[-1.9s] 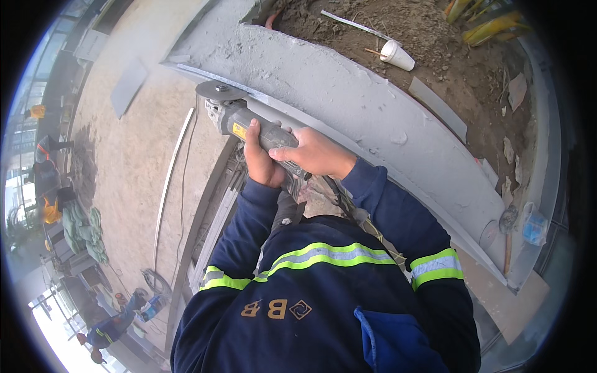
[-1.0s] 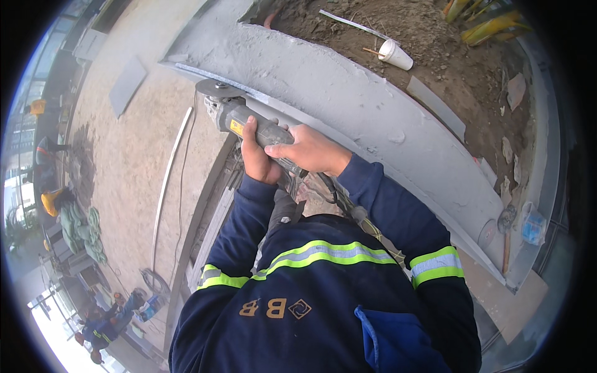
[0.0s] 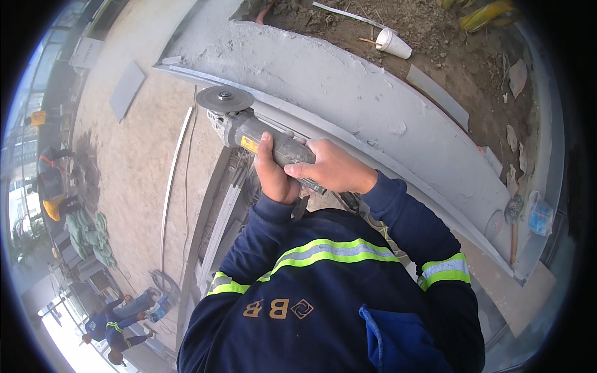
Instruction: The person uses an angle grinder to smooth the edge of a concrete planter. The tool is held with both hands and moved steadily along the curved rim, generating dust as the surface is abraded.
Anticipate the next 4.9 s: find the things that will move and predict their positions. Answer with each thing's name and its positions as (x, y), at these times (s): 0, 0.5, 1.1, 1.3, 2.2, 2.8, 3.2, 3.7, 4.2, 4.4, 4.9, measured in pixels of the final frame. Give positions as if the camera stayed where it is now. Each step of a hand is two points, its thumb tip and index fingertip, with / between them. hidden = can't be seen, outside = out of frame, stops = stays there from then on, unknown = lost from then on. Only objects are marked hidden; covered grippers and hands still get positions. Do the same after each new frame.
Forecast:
gray angle grinder: (255, 135) (243, 121) (251, 128) (246, 122) (252, 125) (255, 127) (263, 139) (253, 125) (263, 137) (253, 123) (268, 139)
left hand: (262, 135)/(279, 132) (246, 118)/(265, 117) (256, 127)/(273, 124) (250, 118)/(268, 116) (255, 122)/(271, 118) (259, 125)/(276, 122) (268, 138)/(288, 135) (256, 122)/(276, 121) (268, 135)/(286, 132) (258, 122)/(274, 120) (275, 141)/(293, 139)
right hand: (288, 171)/(289, 158) (270, 152)/(272, 136) (281, 159)/(281, 147) (271, 153)/(276, 142) (279, 154)/(281, 145) (284, 158)/(285, 147) (295, 174)/(295, 160) (281, 157)/(282, 142) (296, 171)/(292, 150) (282, 156)/(282, 144) (302, 176)/(300, 162)

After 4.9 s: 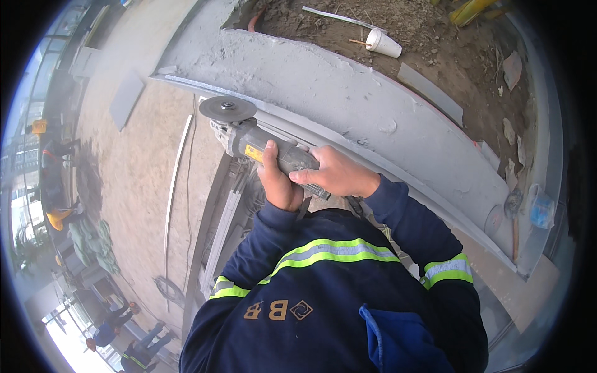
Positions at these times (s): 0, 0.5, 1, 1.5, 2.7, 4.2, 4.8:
gray angle grinder: (260, 143) (254, 138) (253, 133) (264, 145) (258, 145) (270, 151) (267, 147)
left hand: (266, 144)/(285, 142) (258, 138)/(276, 135) (256, 131)/(269, 127) (270, 146)/(287, 141) (261, 143)/(281, 141) (275, 150)/(294, 147) (272, 145)/(288, 141)
right hand: (293, 177)/(292, 164) (283, 172)/(285, 160) (280, 161)/(280, 151) (297, 179)/(295, 166) (286, 175)/(289, 166) (302, 186)/(302, 173) (299, 180)/(298, 166)

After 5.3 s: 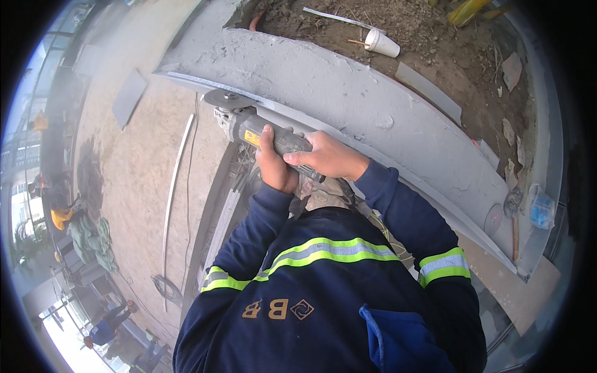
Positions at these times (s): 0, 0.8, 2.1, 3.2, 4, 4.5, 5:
gray angle grinder: (258, 131) (259, 132) (273, 148) (266, 136) (272, 140) (271, 140) (283, 152)
left hand: (264, 129)/(279, 128) (264, 131)/(281, 129) (278, 148)/(298, 146) (271, 135)/(288, 133) (277, 137)/(294, 138) (278, 138)/(295, 138) (293, 150)/(310, 150)
right hand: (289, 162)/(288, 149) (288, 163)/(291, 153) (306, 182)/(307, 170) (295, 169)/(297, 159) (303, 172)/(301, 160) (303, 171)/(302, 160) (318, 187)/(317, 174)

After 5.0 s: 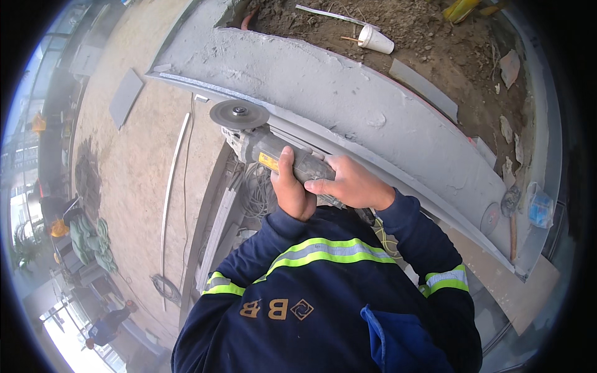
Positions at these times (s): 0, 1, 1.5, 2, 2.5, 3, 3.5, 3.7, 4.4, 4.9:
gray angle grinder: (273, 152) (266, 143) (278, 155) (272, 147) (265, 138) (277, 153) (275, 150) (283, 157) (281, 158) (268, 142)
left hand: (283, 150)/(301, 149) (273, 138)/(292, 140) (286, 150)/(304, 150) (277, 142)/(295, 144) (271, 135)/(290, 139) (282, 150)/(301, 151) (281, 145)/(298, 146) (289, 154)/(306, 154) (287, 155)/(303, 154) (273, 139)/(291, 140)
right hand: (308, 187)/(309, 173) (296, 173)/(294, 158) (310, 190)/(310, 176) (300, 179)/(299, 164) (293, 173)/(293, 160) (306, 190)/(306, 176) (304, 185)/(304, 170) (313, 193)/(314, 179) (312, 194)/(314, 179) (298, 176)/(300, 165)

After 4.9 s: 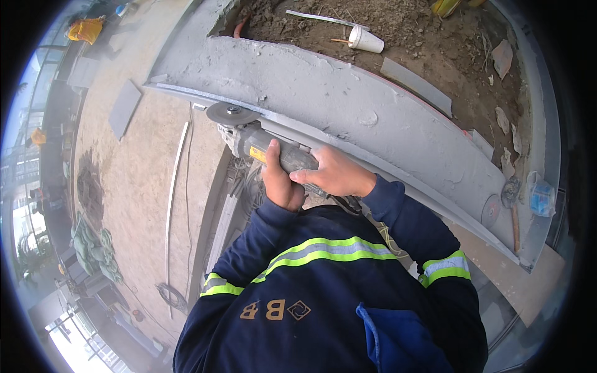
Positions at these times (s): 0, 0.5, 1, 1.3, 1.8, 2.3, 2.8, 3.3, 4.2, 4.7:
gray angle grinder: (264, 145) (268, 148) (261, 143) (273, 152) (269, 150) (280, 157) (274, 149) (271, 147) (279, 157) (275, 148)
left hand: (269, 143)/(287, 142) (270, 147)/(292, 146) (259, 138)/(277, 138) (273, 146)/(289, 144) (276, 143)/(290, 140) (283, 152)/(298, 149) (277, 145)/(295, 144) (273, 142)/(288, 142) (282, 150)/(298, 148) (277, 143)/(294, 143)
right hand: (294, 178)/(297, 167) (298, 184)/(298, 173) (292, 179)/(295, 169) (307, 186)/(309, 176) (306, 182)/(302, 166) (314, 191)/(310, 170) (309, 185)/(309, 171) (305, 179)/(309, 172) (314, 188)/(319, 180) (309, 181)/(313, 173)

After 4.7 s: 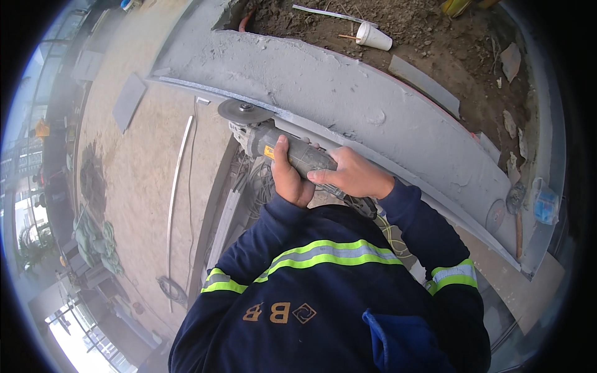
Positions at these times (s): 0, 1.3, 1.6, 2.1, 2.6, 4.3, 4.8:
gray angle grinder: (277, 145) (264, 142) (278, 149) (281, 150) (250, 157) (207, 213) (236, 189)
left hand: (279, 139)/(298, 139) (265, 135)/(281, 134) (278, 143)/(296, 141) (279, 144)/(300, 145) (250, 156)/(270, 144) (203, 222)/(226, 196) (212, 192)/(233, 160)
right hand: (312, 178)/(316, 171) (296, 176)/(302, 165) (310, 185)/(312, 170) (314, 190)/(312, 167) (289, 201)/(293, 175) (406, 216)/(408, 215) (396, 227)/(404, 218)

